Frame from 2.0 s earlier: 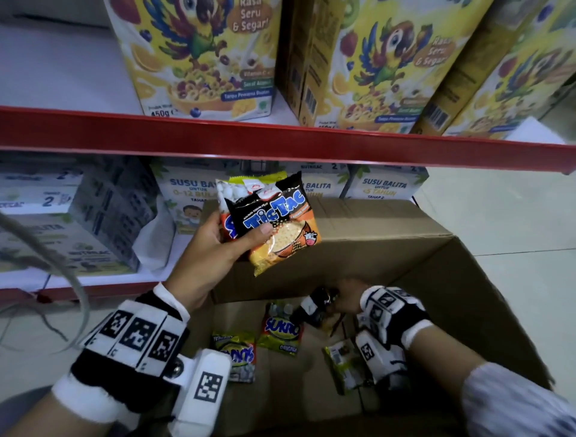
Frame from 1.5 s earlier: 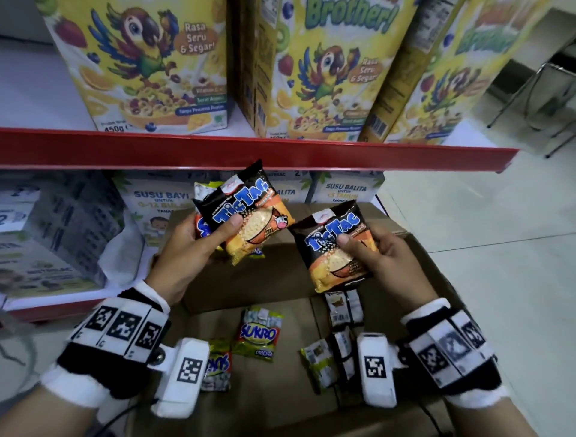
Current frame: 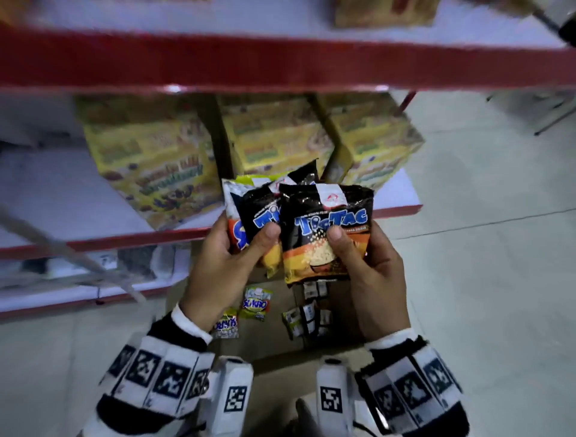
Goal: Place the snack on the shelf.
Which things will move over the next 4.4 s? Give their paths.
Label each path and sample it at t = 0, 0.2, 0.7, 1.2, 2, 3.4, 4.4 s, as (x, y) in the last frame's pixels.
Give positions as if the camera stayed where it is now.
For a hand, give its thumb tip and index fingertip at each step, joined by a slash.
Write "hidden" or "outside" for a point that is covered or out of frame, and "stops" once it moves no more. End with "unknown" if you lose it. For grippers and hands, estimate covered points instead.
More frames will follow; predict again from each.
yellow Sukro snack packet: (239, 209) (188, 47) hidden hidden hidden hidden hidden
black TicTac snack packet: (265, 214) (272, 120) hidden hidden hidden hidden hidden
black TicTac snack packet: (326, 232) (382, 166) hidden hidden hidden hidden hidden
left hand: (270, 231)/(268, 218) (279, 77)/(288, 119) unknown
right hand: (333, 233)/(331, 218) (473, 116)/(443, 109) unknown

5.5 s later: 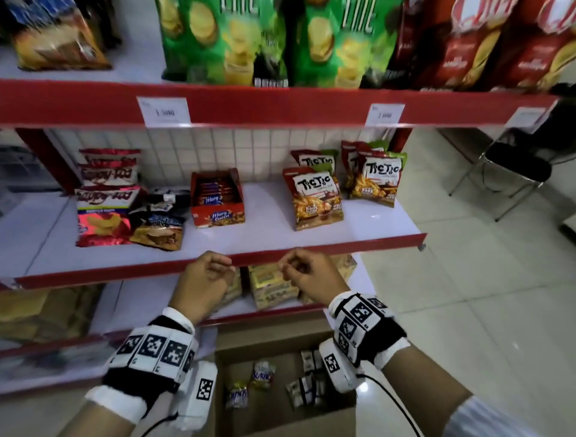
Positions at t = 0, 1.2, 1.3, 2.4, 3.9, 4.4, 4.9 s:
yellow Sukro snack packet: (263, 374) (263, 374) (258, 379) (232, 364) (260, 376) (267, 372) (257, 367)
yellow Sukro snack packet: (237, 395) (237, 395) (237, 395) (237, 395) (271, 379) (278, 371) (269, 362)
black TicTac snack packet: (308, 389) (308, 389) (308, 389) (308, 389) (308, 389) (308, 389) (299, 375)
left hand: (231, 270)/(230, 265) (246, 341)/(247, 340) (246, 343)/(247, 343) (238, 345)/(236, 336) (276, 356)/(278, 346) (275, 351)/(274, 342) (263, 347)/(262, 337)
right hand: (281, 264)/(280, 267) (266, 365)/(270, 360) (266, 374)/(271, 362) (257, 378)/(256, 370) (289, 358)/(292, 345) (305, 370)/(306, 361) (298, 371)/(301, 364)

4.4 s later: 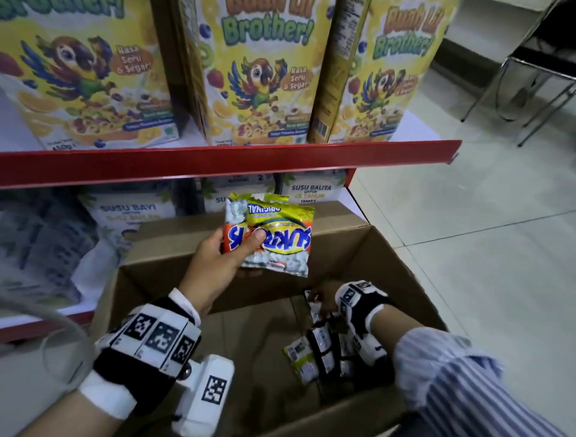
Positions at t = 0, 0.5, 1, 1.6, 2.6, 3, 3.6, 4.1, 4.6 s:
yellow Sukro snack packet: (239, 227) (208, 234) (214, 211) (225, 174) outside hidden hidden hidden hidden
yellow Sukro snack packet: (279, 237) (251, 238) (262, 221) (273, 164) outside hidden hidden hidden hidden
black TicTac snack packet: (323, 349) (305, 321) (338, 167) (311, 197) outside hidden hidden hidden hidden
left hand: (262, 234)/(259, 228) (231, 234)/(230, 224) (240, 217)/(244, 205) (250, 190)/(264, 177) outside/(217, 37) unknown
right hand: (320, 306)/(318, 294) (306, 311)/(309, 302) (340, 177)/(340, 167) (297, 220)/(344, 124) (326, 10)/outside unknown

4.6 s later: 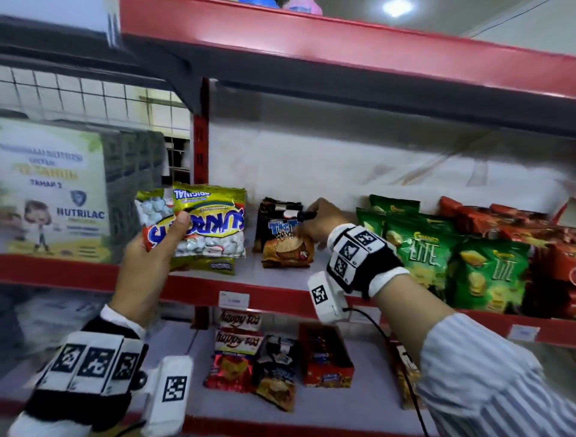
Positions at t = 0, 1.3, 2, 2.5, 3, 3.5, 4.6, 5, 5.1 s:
yellow Sukro snack packet: (157, 219) (183, 247) (167, 240) (186, 252) hidden hidden hidden hidden hidden
yellow Sukro snack packet: (209, 221) (215, 236) (196, 246) (214, 250) hidden hidden hidden hidden hidden
black TicTac snack packet: (288, 239) (280, 258) (280, 258) (280, 258) (280, 258) hidden hidden hidden hidden
left hand: (185, 216)/(194, 221) (186, 238)/(175, 233) (174, 238)/(165, 226) (267, 247)/(267, 248) (384, 382)/(383, 382) outside outside outside outside
right hand: (294, 229)/(305, 217) (234, 232)/(235, 211) (207, 242)/(208, 212) (302, 247)/(299, 243) (414, 388)/(412, 389) outside outside outside outside

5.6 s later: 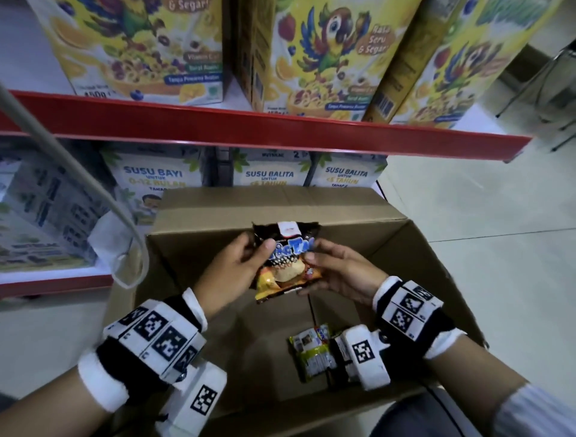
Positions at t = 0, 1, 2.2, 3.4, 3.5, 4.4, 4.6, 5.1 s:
black TicTac snack packet: (285, 259) (251, 235) (242, 240) (214, 223) (211, 222) (221, 176) (225, 166) hidden
yellow Sukro snack packet: (312, 351) (301, 270) (308, 317) (259, 237) (257, 237) (269, 195) (271, 184) hidden
black TicTac snack packet: (342, 359) (342, 359) (342, 359) (331, 338) (331, 337) (326, 190) (333, 176) hidden
left hand: (274, 239)/(276, 241) (236, 199)/(245, 209) (232, 211)/(236, 213) (248, 231)/(228, 205) (245, 232)/(226, 206) (259, 189)/(248, 161) (271, 183)/(255, 155) unknown
right hand: (307, 258)/(296, 249) (313, 273)/(320, 267) (313, 315)/(316, 303) unknown

